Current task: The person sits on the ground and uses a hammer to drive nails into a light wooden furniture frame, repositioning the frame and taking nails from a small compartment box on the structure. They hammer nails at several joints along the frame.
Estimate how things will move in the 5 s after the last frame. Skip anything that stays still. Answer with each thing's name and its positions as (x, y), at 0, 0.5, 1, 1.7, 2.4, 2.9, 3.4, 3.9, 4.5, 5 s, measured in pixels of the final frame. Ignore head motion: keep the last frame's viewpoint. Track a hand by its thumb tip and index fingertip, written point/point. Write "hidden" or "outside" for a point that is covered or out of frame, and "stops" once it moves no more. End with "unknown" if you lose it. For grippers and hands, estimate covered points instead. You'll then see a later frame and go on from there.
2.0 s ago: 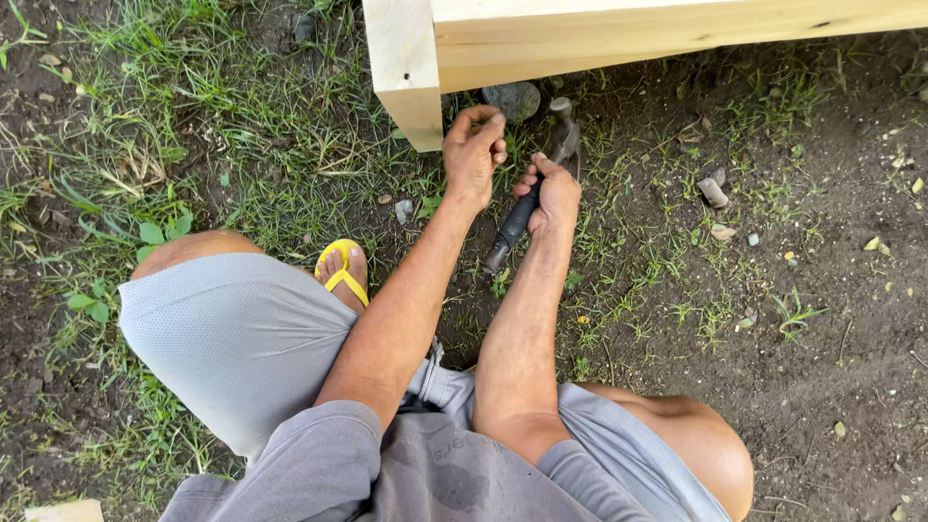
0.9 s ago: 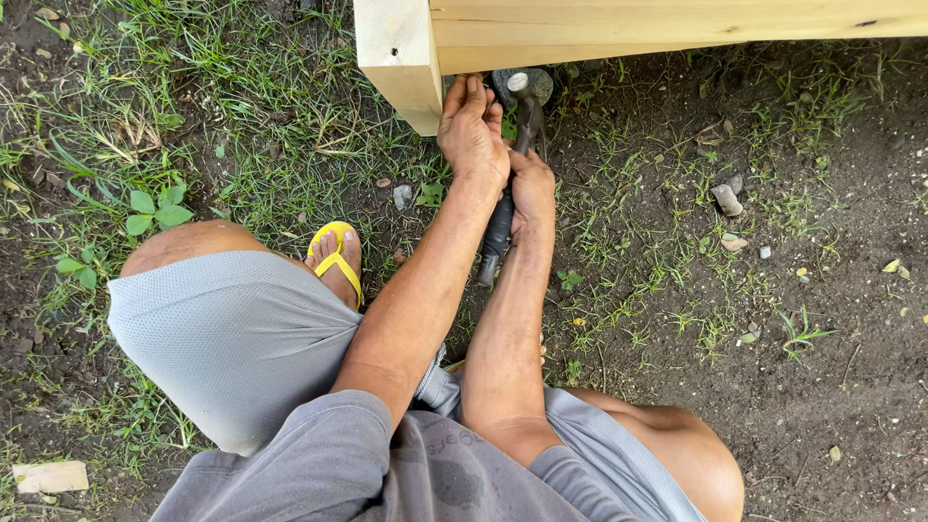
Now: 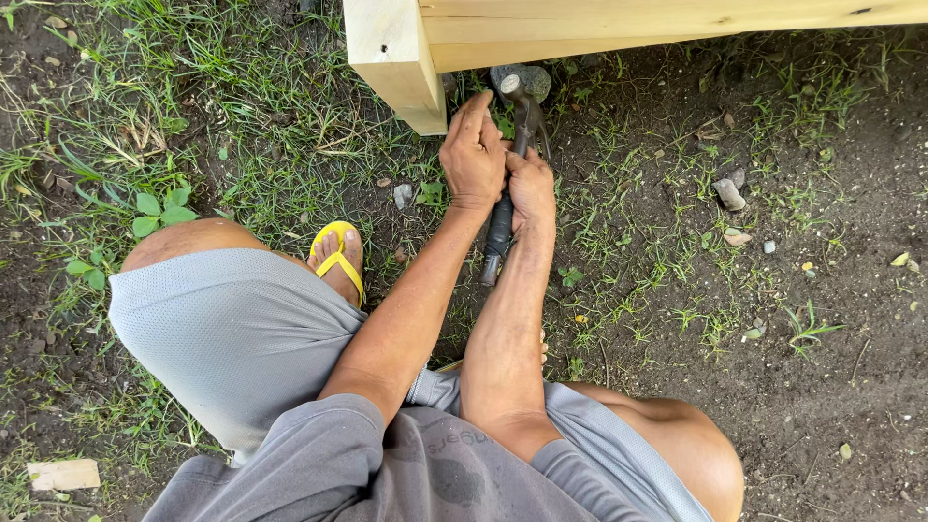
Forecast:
claw hammer with black grip: (510, 174) (500, 172) (498, 169) (495, 171) (493, 171) (494, 170) (493, 169) (490, 167) (504, 167) (495, 169)
left hand: (488, 114)/(486, 89) (494, 102)/(455, 63) (502, 98)/(461, 61) stops
right hand: (506, 152)/(498, 144) (495, 148)/(486, 145) (495, 142)/(482, 135) (488, 141)/(479, 131) (478, 141)/(481, 121) (486, 142)/(483, 127) (479, 143)/(479, 127) (480, 143)/(486, 122) (498, 142)/(493, 129) (489, 139)/(485, 130)

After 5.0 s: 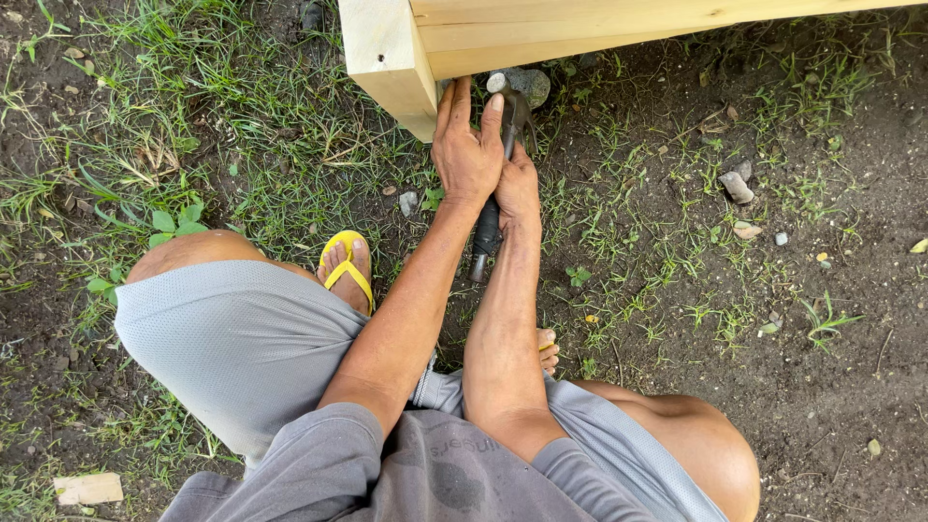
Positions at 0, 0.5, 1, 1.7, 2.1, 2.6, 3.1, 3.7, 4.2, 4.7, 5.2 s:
left hand: (497, 101)/(462, 73) (503, 100)/(463, 73) (502, 101)/(462, 73) (499, 98)/(462, 74) (500, 98)/(460, 73) (499, 97)/(459, 74) (472, 116)/(449, 97) (468, 104)/(459, 79) stops
right hand: (492, 144)/(487, 136) (481, 148)/(482, 138) (479, 151)/(480, 138) (486, 151)/(493, 135) (478, 152)/(482, 134) (480, 149)/(487, 133) (483, 150)/(485, 139) (487, 157)/(486, 143) (481, 158)/(482, 152) (490, 161)/(489, 150) (502, 160)/(502, 150)

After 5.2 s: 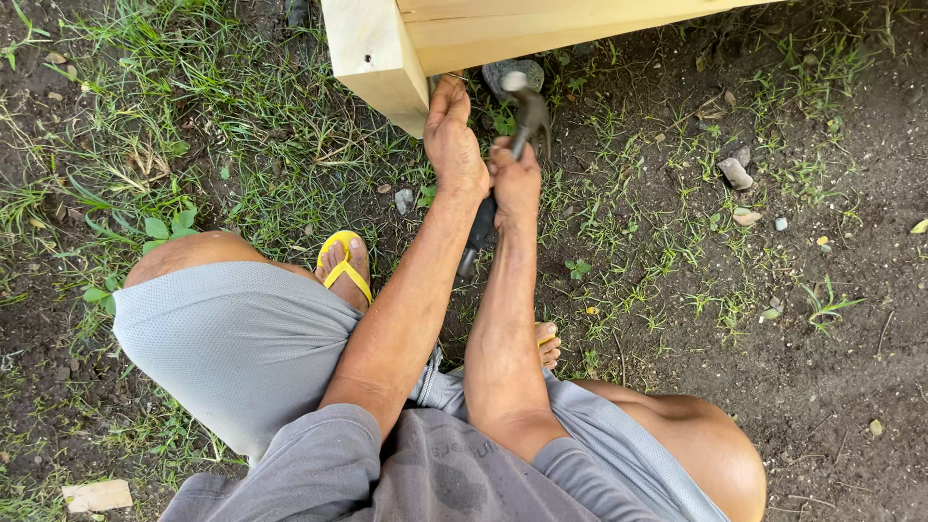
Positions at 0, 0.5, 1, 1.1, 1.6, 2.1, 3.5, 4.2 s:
claw hammer with black grip: (506, 173) (524, 179) (513, 177) (516, 175) (515, 176) (502, 171) (521, 172) (508, 172)
left hand: (463, 98)/(455, 74) (462, 94)/(457, 71) (455, 82)/(448, 72) (454, 80)/(448, 70) (458, 80)/(451, 71) (460, 86)/(457, 81) (463, 74)/(373, 82) (461, 75)/(383, 85)
right hand: (497, 153)/(496, 142) (512, 155)/(518, 148) (501, 154)/(502, 141) (502, 152)/(504, 140) (505, 153)/(509, 142) (491, 149)/(496, 139) (502, 147)/(507, 140) (492, 149)/(498, 136)

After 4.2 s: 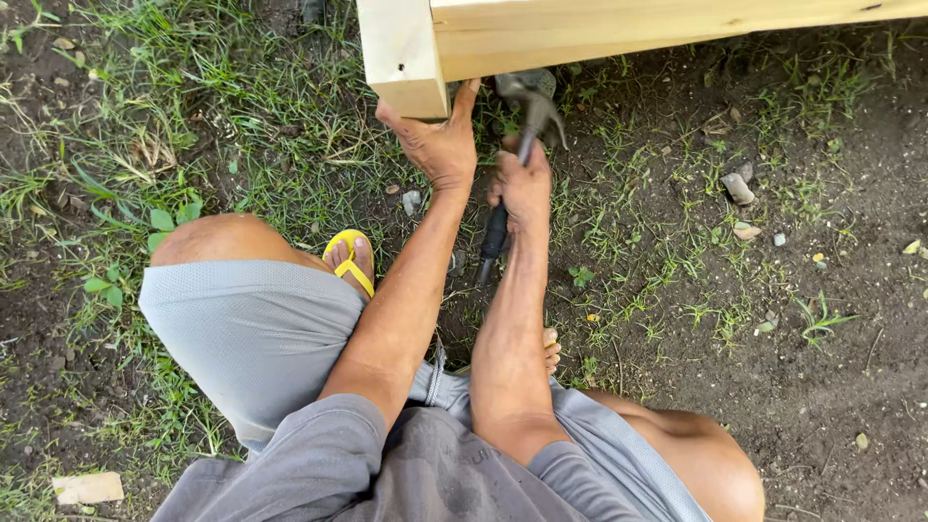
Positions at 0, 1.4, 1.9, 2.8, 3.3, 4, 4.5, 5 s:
claw hammer with black grip: (515, 177) (491, 177) (509, 175) (517, 180) (548, 184) (518, 180) (536, 187) (527, 181)
left hand: (474, 80)/(396, 86) (471, 81)/(396, 89) (456, 91)/(381, 94) stops
right hand: (500, 154)/(506, 141) (490, 157)/(493, 155) (501, 155)/(505, 151) (509, 160)/(516, 151) (536, 156)/(543, 151) (510, 156)/(516, 147) (527, 153)/(537, 152) (519, 157)/(531, 148)

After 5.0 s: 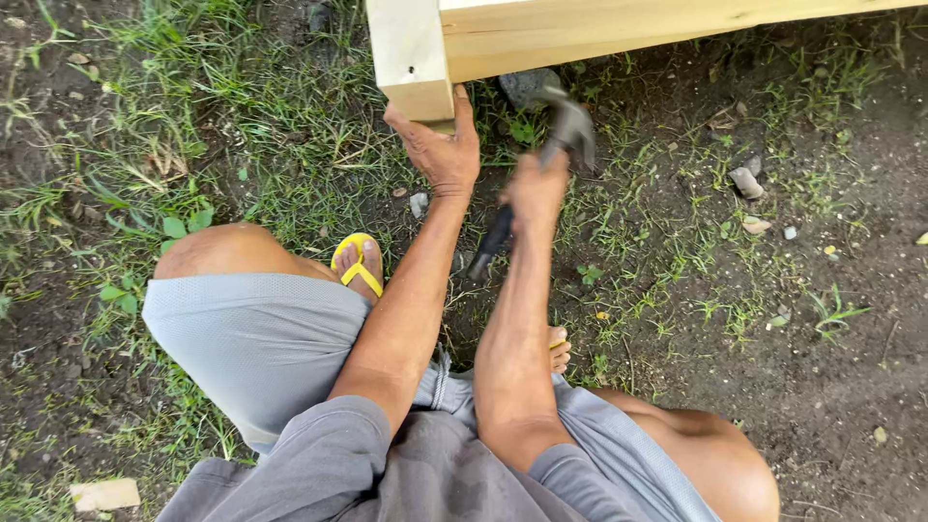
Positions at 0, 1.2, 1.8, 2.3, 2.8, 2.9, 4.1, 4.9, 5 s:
claw hammer with black grip: (532, 181) (516, 179) (518, 178) (542, 186) (488, 175) (493, 176) (511, 174) (504, 174) (488, 177)
left hand: (461, 91)/(401, 91) (464, 102)/(402, 90) (462, 103)/(400, 89) (460, 105)/(400, 90) (464, 105)/(403, 93) (464, 103)/(403, 90) (465, 106)/(402, 89) stops
right hand: (524, 157)/(535, 149) (511, 161)/(520, 154) (509, 152)/(513, 151) (534, 148)/(534, 156) (493, 155)/(499, 154) (492, 158)/(497, 156) (504, 148)/(510, 151) (502, 153)/(509, 142) (483, 140)/(489, 131)

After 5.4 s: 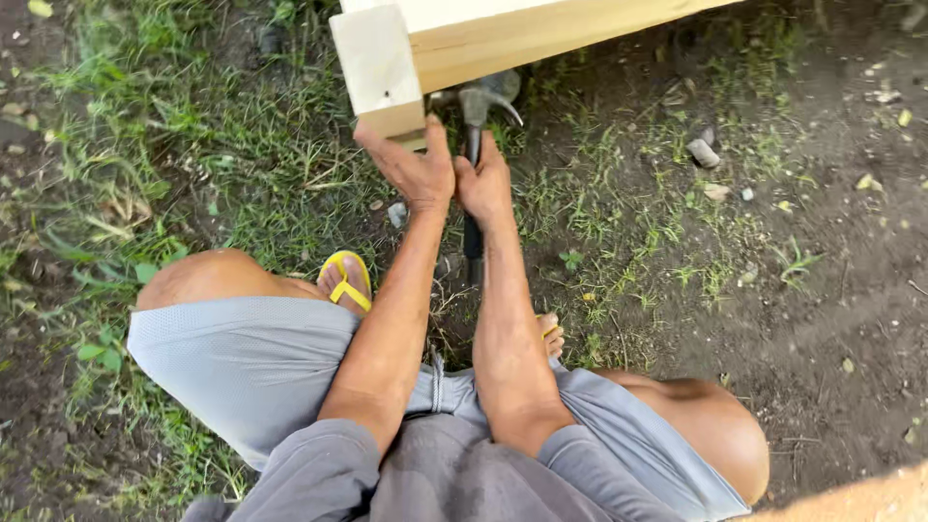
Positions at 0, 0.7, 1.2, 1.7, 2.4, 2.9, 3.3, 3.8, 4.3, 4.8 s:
claw hammer with black grip: (473, 178) (608, 245) (654, 266) hidden hidden outside outside outside outside outside
left hand: (438, 121)/(376, 116) (607, 169)/(613, 168) (666, 210)/(669, 212) outside outside outside outside outside outside outside
right hand: (456, 160)/(464, 150) (623, 217)/(626, 224) (679, 226)/(677, 240) unknown

